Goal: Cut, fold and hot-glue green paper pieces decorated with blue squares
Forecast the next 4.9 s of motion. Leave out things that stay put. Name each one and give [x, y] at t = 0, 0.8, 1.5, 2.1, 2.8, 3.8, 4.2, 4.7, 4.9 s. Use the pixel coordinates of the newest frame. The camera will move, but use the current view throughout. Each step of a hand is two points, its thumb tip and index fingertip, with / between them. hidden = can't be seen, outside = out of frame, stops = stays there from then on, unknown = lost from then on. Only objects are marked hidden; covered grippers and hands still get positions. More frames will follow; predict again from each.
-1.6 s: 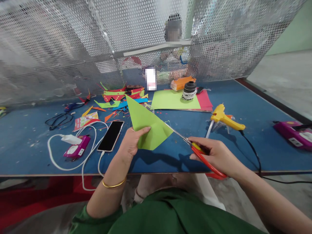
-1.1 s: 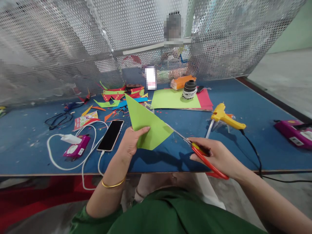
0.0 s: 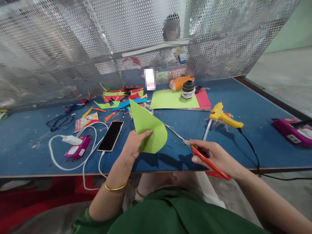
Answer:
green folded paper piece: [148, 129] [148, 130] [154, 133] [152, 132] [160, 139] [157, 144] [160, 143] [165, 140] [165, 141]
red and yellow scissors: [195, 150] [194, 151] [193, 150] [194, 146] [191, 149] [180, 110] [184, 110] stops
left hand: [155, 131]/[152, 128] [154, 132]/[150, 129] [158, 134]/[155, 131] [156, 132]/[154, 129] [162, 139]/[161, 136] [156, 141]/[158, 142] [165, 142]/[167, 140] [156, 149]/[155, 142] [162, 157]/[160, 151]
right hand: [189, 158]/[184, 148] [189, 159]/[184, 150] [184, 155]/[182, 148] [188, 155]/[185, 146] [181, 154]/[183, 152] [180, 111]/[181, 109] [176, 152]/[164, 148] [180, 145]/[170, 142] [180, 145]/[170, 142]

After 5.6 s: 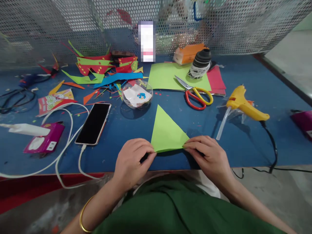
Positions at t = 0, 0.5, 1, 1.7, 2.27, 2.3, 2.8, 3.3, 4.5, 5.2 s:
left hand: [154, 150]/[154, 154] [153, 146]/[151, 153] [151, 144]/[148, 150] [151, 145]/[147, 151] [176, 167]/[174, 146] [178, 168]/[175, 146] [169, 165]/[174, 152] [164, 168]/[162, 149] [161, 171]/[157, 151] [171, 173]/[165, 150]
right hand: [188, 146]/[183, 147] [189, 141]/[190, 145] [187, 140]/[191, 144] [188, 140]/[192, 144] [189, 140]/[192, 141] [190, 140]/[191, 139] [172, 167]/[168, 149] [185, 170]/[188, 143] [186, 171]/[190, 144] [163, 176]/[164, 148]

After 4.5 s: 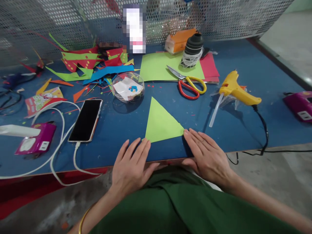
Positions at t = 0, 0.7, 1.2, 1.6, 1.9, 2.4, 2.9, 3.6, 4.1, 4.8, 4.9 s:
green folded paper piece: [161, 124] [161, 124] [160, 126] [157, 124] [156, 106] [139, 82] [136, 88] [132, 88] [117, 80] [117, 78] [110, 76]
red and yellow scissors: [187, 83] [187, 83] [187, 83] [187, 83] [187, 83] [187, 83] [187, 83] [187, 83] [187, 83] [184, 70] [184, 65]
thin green paper sliver: hidden hidden hidden [172, 138] [172, 138] [172, 138] [160, 101] hidden hidden hidden hidden
left hand: [156, 161]/[151, 143] [165, 163]/[159, 141] [147, 149]/[144, 137] [150, 133]/[145, 134] [139, 92]/[140, 81] [144, 72]/[141, 71] [140, 77]/[138, 75] [135, 74]/[132, 72] [115, 66]/[113, 64] [115, 65]/[112, 64] unknown
right hand: [180, 159]/[183, 134] [157, 166]/[158, 140] [182, 140]/[180, 132] [176, 131]/[177, 133] [188, 92]/[198, 98] [179, 72]/[181, 75] [146, 95]/[157, 100] [166, 71]/[174, 79] [161, 60]/[164, 57] [179, 79]/[181, 73] [178, 78]/[179, 73]

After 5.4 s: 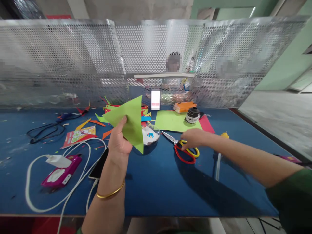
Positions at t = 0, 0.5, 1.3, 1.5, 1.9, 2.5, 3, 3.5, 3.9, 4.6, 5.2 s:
green folded paper piece: [130, 122] [120, 121] [124, 120] [144, 127] [154, 125] [150, 125] [150, 126] [153, 129] [153, 131] [152, 132] [154, 137]
red and yellow scissors: [182, 148] [181, 148] [181, 148] [179, 147] [195, 138] [207, 140] [204, 149] [202, 151] [202, 151] stops
left hand: [126, 116]/[125, 115] [116, 116]/[115, 111] [122, 116]/[121, 114] [144, 120]/[142, 118] [158, 121]/[155, 118] [154, 120]/[151, 119] [153, 123]/[150, 121] [157, 127]/[154, 125] [158, 129]/[155, 127] [157, 129]/[155, 127] [154, 124]/[152, 125]
right hand: [179, 144]/[180, 140] [167, 119]/[169, 117] [165, 127]/[165, 123] [177, 152]/[177, 146] [188, 142]/[183, 132] [214, 140]/[191, 134] [216, 146]/[186, 145] [206, 150]/[184, 145] [205, 151]/[183, 146] [198, 152]/[181, 147] [196, 153]/[182, 148]

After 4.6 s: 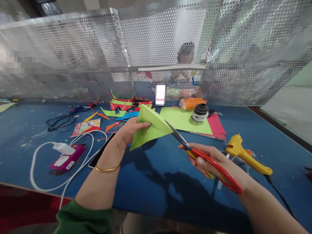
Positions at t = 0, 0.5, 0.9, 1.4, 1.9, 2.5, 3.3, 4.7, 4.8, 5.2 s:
green folded paper piece: [149, 129] [150, 134] [147, 135] [147, 135] [147, 135] [146, 135] [151, 140] [148, 140] [151, 144] [153, 145]
red and yellow scissors: [197, 155] [199, 156] [196, 156] [195, 156] [195, 157] [193, 157] stops
left hand: [153, 126]/[153, 123] [150, 120]/[149, 121] [151, 121]/[149, 121] [150, 121]/[149, 121] [151, 121]/[149, 121] [150, 125]/[150, 122] [157, 130]/[156, 126] [158, 130]/[157, 125] [159, 131]/[159, 126] [161, 133]/[161, 127]
right hand: [193, 156]/[179, 148] [193, 156]/[179, 149] [192, 159]/[178, 151] [191, 160]/[177, 154] [187, 160]/[177, 156] [192, 165]/[176, 156] [186, 163]/[184, 167] [183, 166]/[176, 158] [182, 165]/[177, 160] [180, 164]/[176, 159]

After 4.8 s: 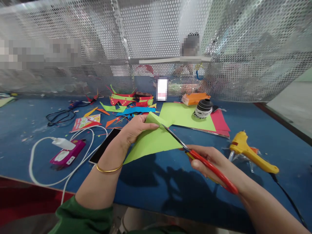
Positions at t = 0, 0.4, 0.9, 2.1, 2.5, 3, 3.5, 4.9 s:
green folded paper piece: [153, 140] [154, 141] [154, 140] [157, 139] [157, 140] [158, 145] [163, 142] [162, 140]
left hand: [161, 127]/[160, 122] [163, 129]/[162, 123] [163, 128]/[162, 123] [162, 127]/[161, 122] [163, 127]/[162, 122] [166, 132]/[167, 127] [164, 123]/[163, 123] [163, 121]/[163, 121]

